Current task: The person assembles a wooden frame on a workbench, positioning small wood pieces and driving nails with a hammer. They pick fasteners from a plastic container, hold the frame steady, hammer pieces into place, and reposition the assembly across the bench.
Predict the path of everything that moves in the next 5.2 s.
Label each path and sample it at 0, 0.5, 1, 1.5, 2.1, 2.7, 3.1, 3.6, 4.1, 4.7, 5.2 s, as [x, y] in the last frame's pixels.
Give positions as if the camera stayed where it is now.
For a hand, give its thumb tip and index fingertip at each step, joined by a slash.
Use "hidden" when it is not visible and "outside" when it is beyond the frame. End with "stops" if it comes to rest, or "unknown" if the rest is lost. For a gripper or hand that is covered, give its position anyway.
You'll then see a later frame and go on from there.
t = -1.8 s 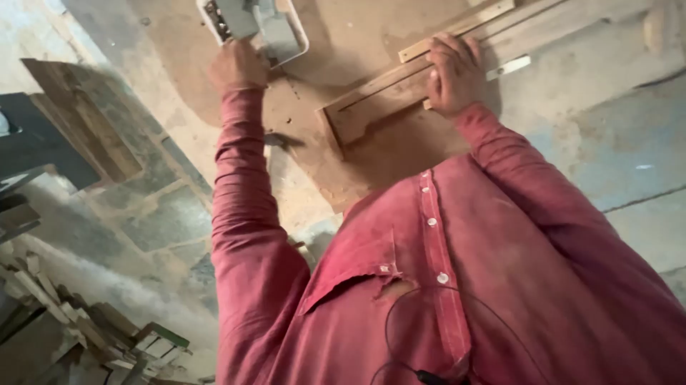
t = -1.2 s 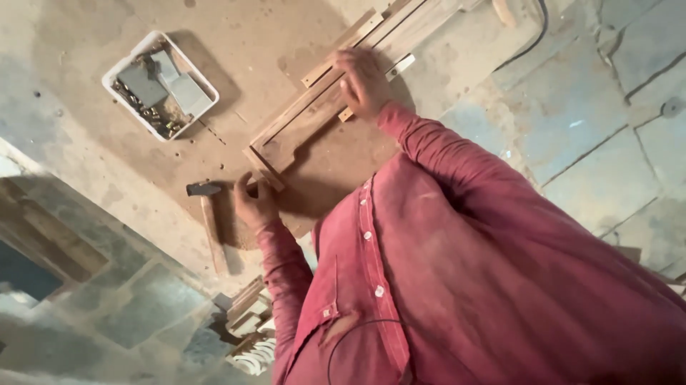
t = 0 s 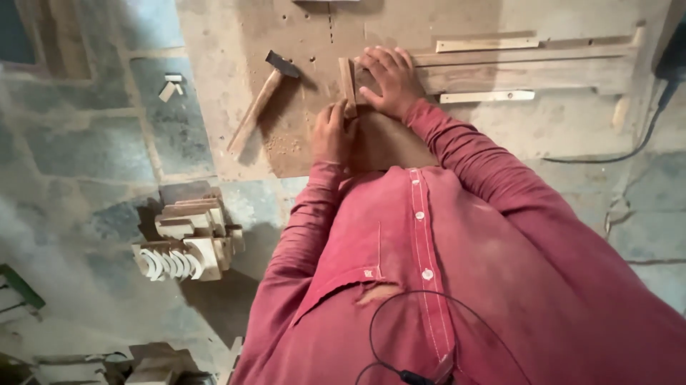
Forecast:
left hand: [354, 120]/[343, 101] [359, 122]/[345, 94] [356, 123]/[349, 98] [357, 127]/[346, 96] [359, 116]/[360, 104] [363, 121]/[348, 103] [359, 110]/[341, 97] [360, 114]/[344, 100] [358, 116]/[345, 100] [360, 116]/[348, 104] [361, 114]/[347, 106]
right hand: [362, 93]/[361, 56] [354, 91]/[346, 59] [357, 92]/[350, 61] [358, 90]/[351, 56] [365, 109]/[360, 102] [381, 100]/[379, 103] [386, 103]/[384, 103] [379, 84]/[380, 78] [360, 67]/[365, 62] [355, 63]/[361, 56] [353, 63]/[358, 57]

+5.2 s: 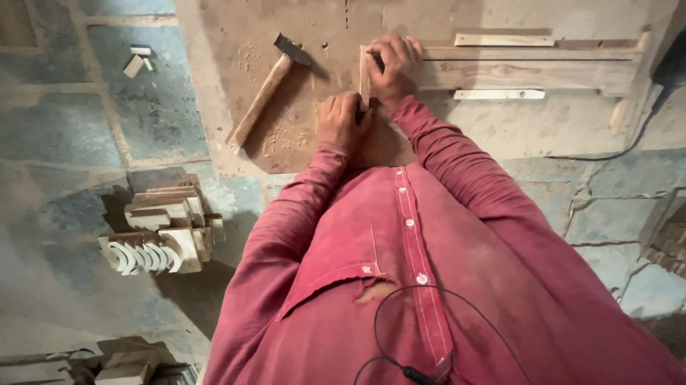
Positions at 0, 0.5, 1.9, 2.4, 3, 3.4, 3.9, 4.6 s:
hammer with wooden handle: [266, 89] [266, 89] [354, 74] [352, 79] [329, 82] [345, 82] [354, 76] [356, 71]
left hand: [371, 110]/[358, 100] [348, 108]/[333, 90] [353, 94]/[347, 92] [352, 96]/[342, 103] [336, 110]/[334, 102] [343, 114]/[341, 99] [349, 107]/[342, 83] [354, 103]/[344, 77]
right hand: [368, 55]/[374, 49] [369, 55]/[375, 52] [370, 56]/[376, 57] [369, 56]/[377, 55] [364, 95]/[376, 31] [368, 115]/[374, 34] [365, 114]/[370, 41] [364, 114]/[382, 31]

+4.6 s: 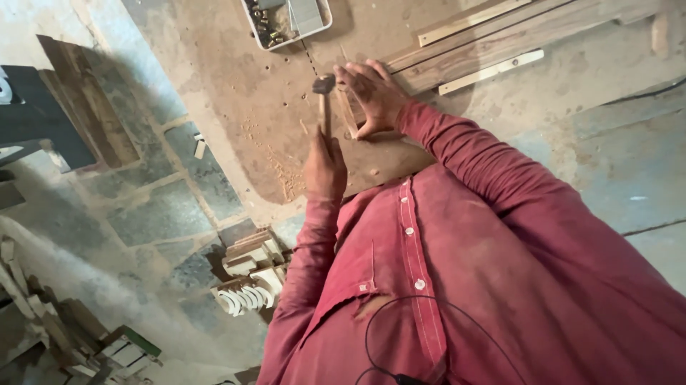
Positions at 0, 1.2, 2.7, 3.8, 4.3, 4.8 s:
hammer with wooden handle: [325, 114] [315, 113] [315, 129] [299, 96] [293, 91] [317, 101]
left hand: [335, 140]/[319, 123] [327, 142]/[310, 126] [331, 145]/[312, 134] [317, 127]/[304, 115] [317, 124]/[299, 108] [324, 133]/[314, 124]

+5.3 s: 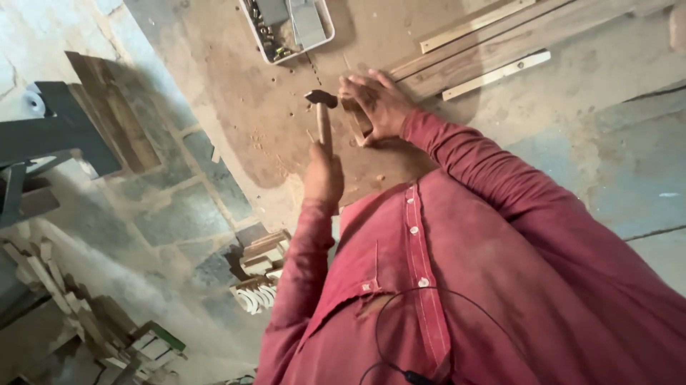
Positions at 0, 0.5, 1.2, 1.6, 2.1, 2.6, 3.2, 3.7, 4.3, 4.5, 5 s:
hammer with wooden handle: [324, 127] [325, 111] [330, 120] [331, 125] [341, 144] [345, 146] [352, 139] [362, 127] [359, 127] [360, 126] [345, 138]
short wooden strip: [354, 120] [349, 114] [344, 121] [350, 121] [360, 116] [360, 117] [364, 109] [375, 98] [372, 96] [372, 98] [378, 95]
left hand: [333, 154]/[319, 140] [335, 143]/[321, 126] [346, 148]/[328, 131] [349, 154]/[331, 139] [365, 163]/[341, 154] [373, 160]/[346, 156] [374, 168]/[344, 151] [378, 162]/[354, 138] [378, 162]/[353, 140] [380, 161]/[355, 138] [367, 166]/[338, 149]
right hand: [363, 149]/[342, 80] [358, 145]/[341, 79] [357, 142]/[341, 81] [355, 126]/[338, 73] [365, 120]/[355, 85] [360, 123]/[358, 107] [360, 116]/[356, 103] [372, 108]/[370, 93] [370, 108]/[369, 93] [370, 107]/[368, 94] [377, 92]/[375, 66]

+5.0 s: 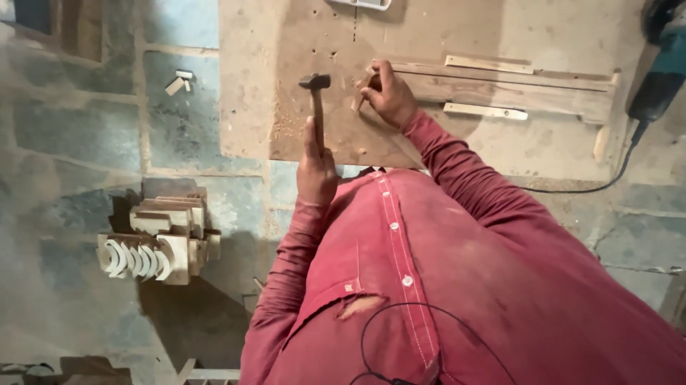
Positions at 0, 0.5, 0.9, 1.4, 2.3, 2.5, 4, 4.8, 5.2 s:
hammer with wooden handle: [317, 112] [318, 122] [333, 109] [360, 101] [355, 107] [368, 81] [369, 109] stops
short wooden strip: [362, 92] [385, 87] [404, 90] [407, 92] [407, 95] [410, 96] [418, 112] stops
left hand: [325, 151]/[307, 119] [323, 157]/[309, 123] [330, 144]/[327, 106] [354, 134]/[356, 98] [357, 128]/[364, 107] [363, 116]/[373, 88] [361, 133]/[367, 112] [354, 132]/[363, 108] [352, 138]/[365, 109]
right hand: [363, 88]/[372, 63] [383, 92]/[391, 49] [390, 123]/[402, 60] [390, 129]/[405, 61] [384, 132]/[404, 59] [385, 134]/[405, 62] [383, 145]/[410, 70] stops

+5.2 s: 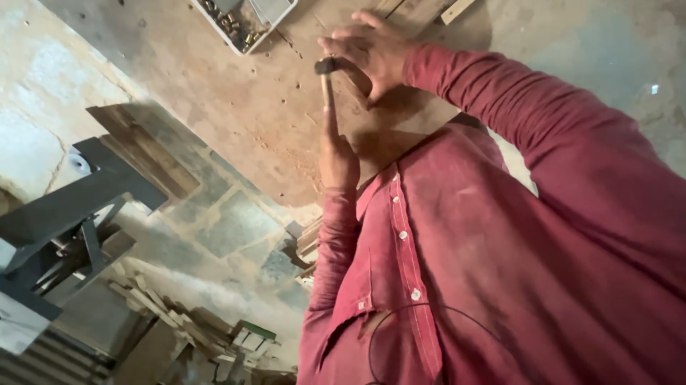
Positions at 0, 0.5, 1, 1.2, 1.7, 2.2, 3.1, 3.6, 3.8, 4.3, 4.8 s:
hammer with wooden handle: [328, 96] [315, 90] [310, 147] [316, 144] [311, 132] [311, 132] [265, 173] [239, 224] stops
short wooden strip: [354, 84] [344, 80] [296, 131] stops
left hand: [333, 138]/[317, 113] [333, 133]/[313, 103] [328, 174]/[305, 160] [330, 170]/[311, 159] [325, 151]/[303, 146] [317, 147]/[297, 143] [309, 150]/[282, 145] [357, 119]/[310, 100] [357, 120]/[313, 100] [335, 132]/[301, 123] [336, 140]/[297, 138]
right hand: [368, 109]/[318, 37] [367, 100]/[313, 33] [320, 26]/[296, 5] [283, 10]/[273, 4] unknown

